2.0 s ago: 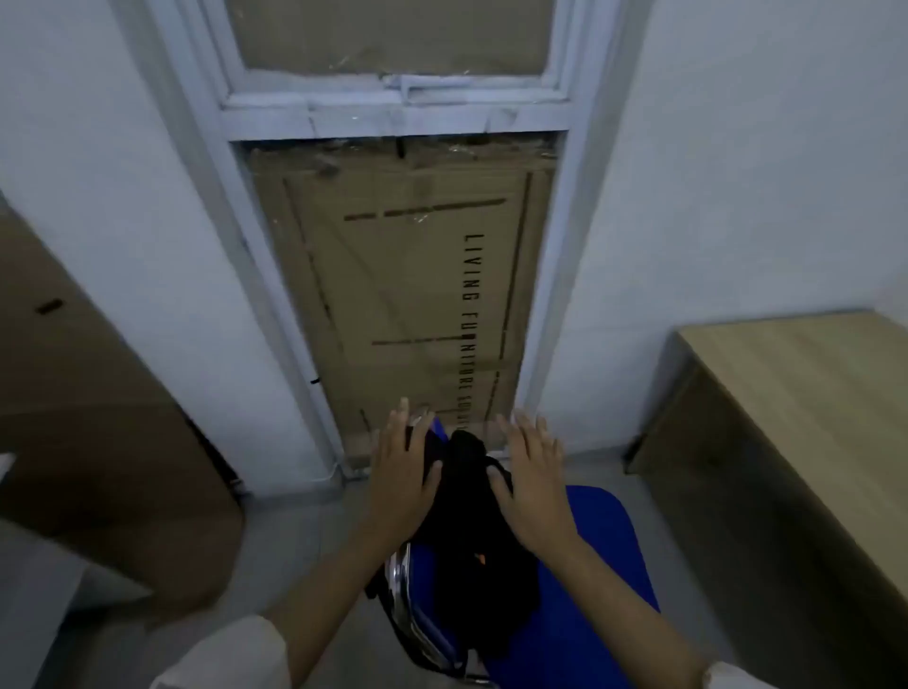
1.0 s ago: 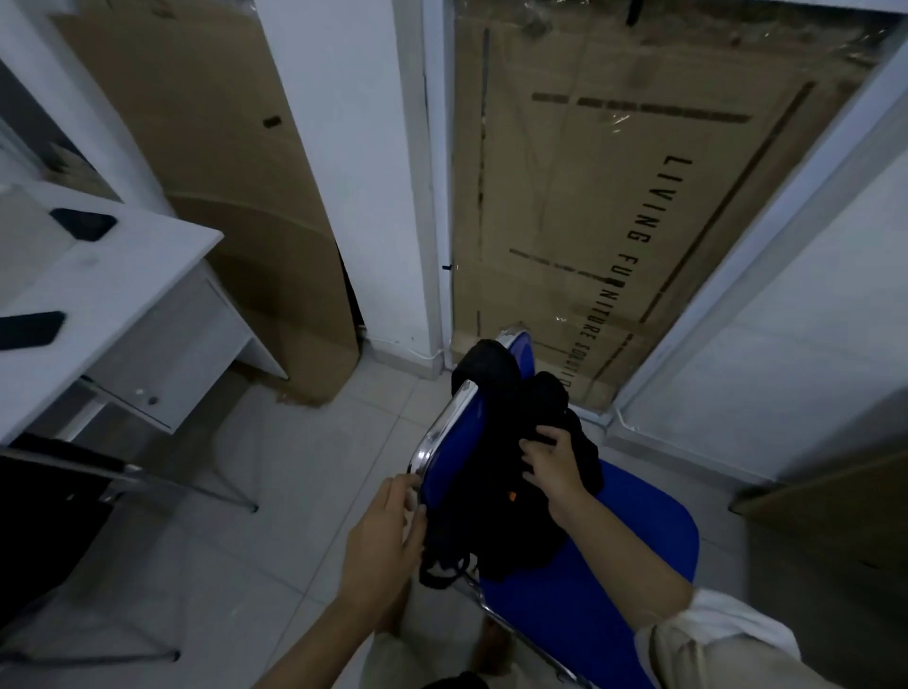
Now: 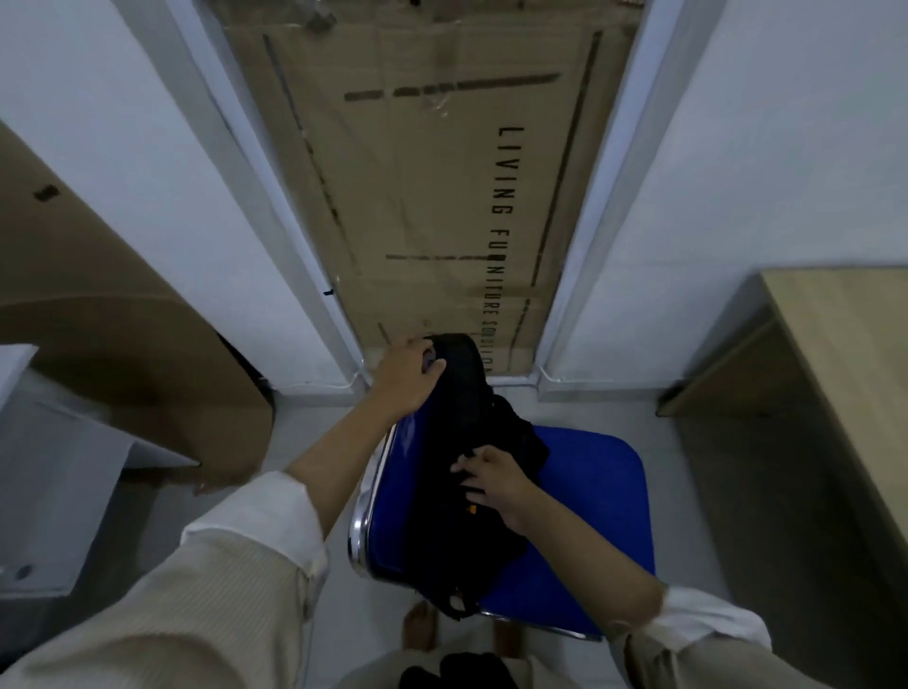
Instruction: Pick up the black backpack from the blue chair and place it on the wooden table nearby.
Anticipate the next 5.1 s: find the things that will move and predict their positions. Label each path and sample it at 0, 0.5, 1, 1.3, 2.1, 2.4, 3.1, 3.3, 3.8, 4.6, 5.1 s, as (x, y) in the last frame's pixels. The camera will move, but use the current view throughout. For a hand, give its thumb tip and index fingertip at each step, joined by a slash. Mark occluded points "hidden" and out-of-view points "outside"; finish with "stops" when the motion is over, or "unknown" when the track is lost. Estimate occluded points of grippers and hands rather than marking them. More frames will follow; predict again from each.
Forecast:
black backpack: (465, 476) (465, 496) (477, 521) (504, 534) (689, 605) (788, 636) outside outside outside outside outside
left hand: (442, 358)/(431, 345) (480, 446)/(483, 390) (501, 504)/(493, 472) (533, 474)/(542, 474) (817, 581)/(825, 591) outside outside outside outside outside outside
right hand: (458, 462)/(459, 464) (492, 453)/(487, 458) (491, 461)/(489, 475) (545, 461)/(538, 477) (782, 679)/outside outside outside unknown

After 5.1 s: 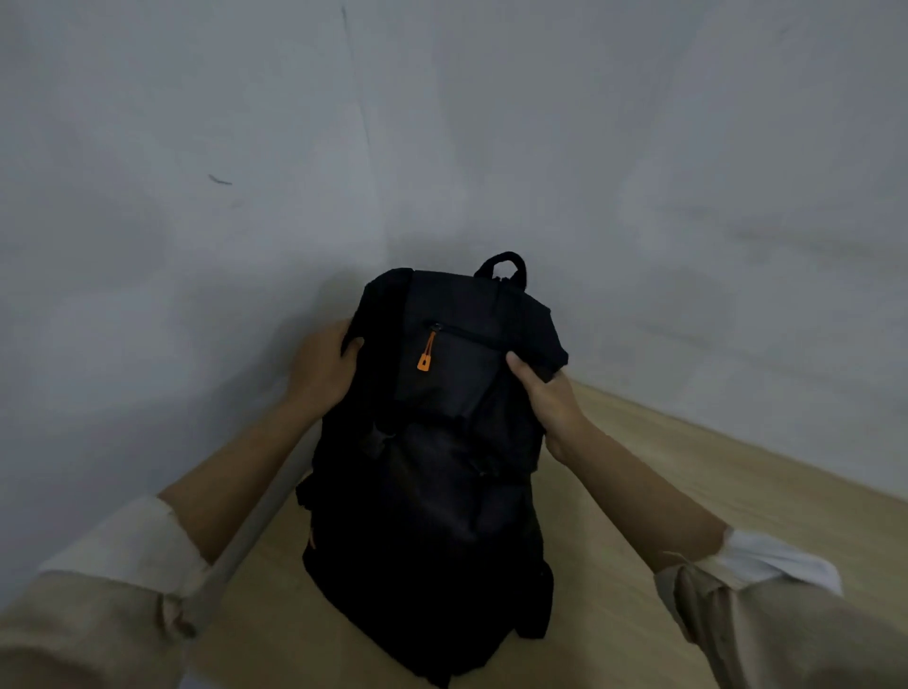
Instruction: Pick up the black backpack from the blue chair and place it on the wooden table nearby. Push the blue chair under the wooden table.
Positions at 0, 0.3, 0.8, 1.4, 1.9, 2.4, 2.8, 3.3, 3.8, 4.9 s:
black backpack: (430, 462) (433, 450) (437, 452) (403, 449) (396, 447) (394, 454) stops
left hand: (355, 336)/(359, 329) (379, 324)/(379, 319) (396, 425)/(391, 391) (365, 466)/(363, 420) (414, 577)/(430, 483) (383, 559)/(393, 489) (364, 651)/(360, 573) outside outside unknown
right hand: (506, 352)/(517, 345) (504, 365)/(537, 349) (459, 476)/(528, 427) (412, 477)/(478, 414) (438, 505)/(480, 450) (440, 578)/(468, 509) (516, 674)/(530, 589) outside outside unknown

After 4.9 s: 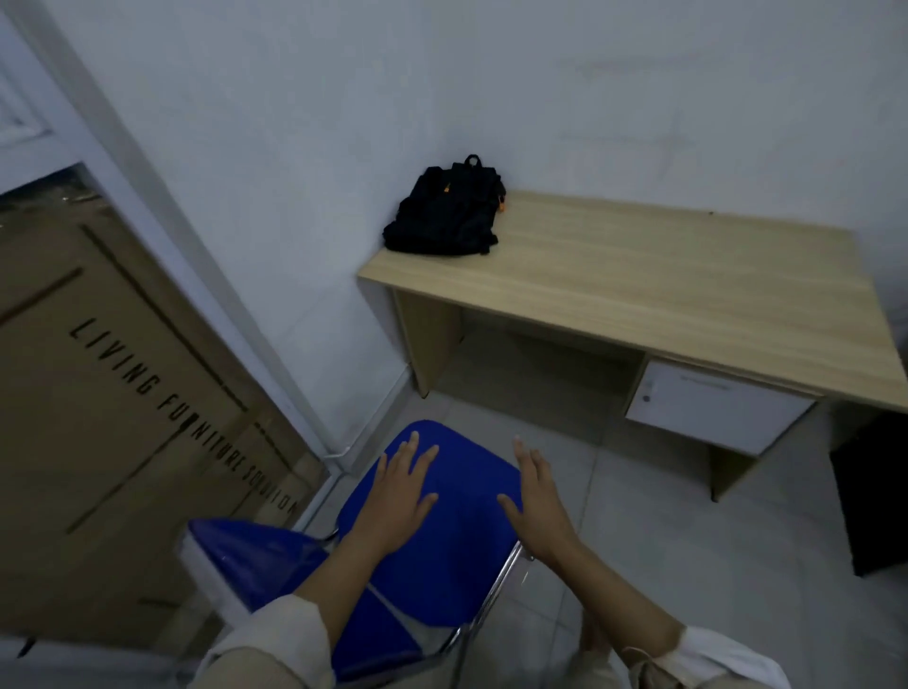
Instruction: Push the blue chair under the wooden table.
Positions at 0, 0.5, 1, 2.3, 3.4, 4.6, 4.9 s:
blue chair with chrome frame: (404, 554) (404, 554) (404, 554) (449, 510) (490, 441) (524, 397) (524, 397)
left hand: (435, 489)/(431, 443) (336, 563)/(338, 511) (230, 560)/(264, 526) (256, 547)/(283, 538) (393, 436)/(413, 429) (467, 329)/(482, 297) (479, 307)/(488, 273)
right hand: (498, 491)/(520, 436) (397, 574)/(414, 499) (236, 604)/(304, 520) (312, 608)/(310, 567) (464, 457)/(452, 446) (477, 328)/(502, 304) (496, 306)/(522, 287)

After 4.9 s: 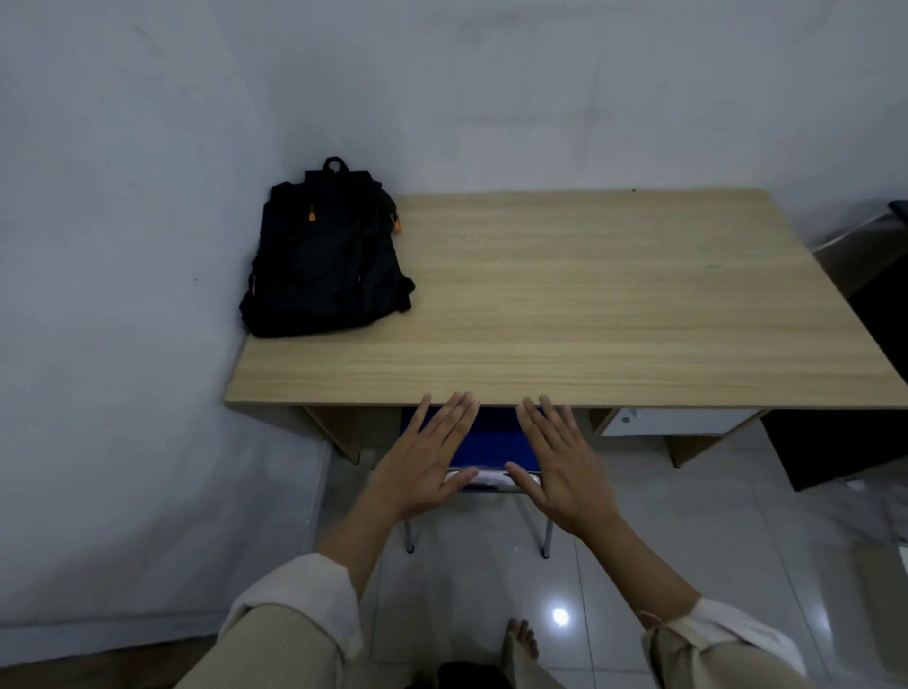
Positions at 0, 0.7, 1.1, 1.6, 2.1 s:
left hand: (480, 468)/(472, 403) (484, 404)/(475, 346) (483, 406)/(473, 348) (483, 405)/(476, 351) (476, 405)/(455, 366)
right hand: (506, 460)/(523, 407) (513, 396)/(526, 354) (512, 397)/(525, 355) (512, 396)/(524, 356) (530, 414)/(553, 375)

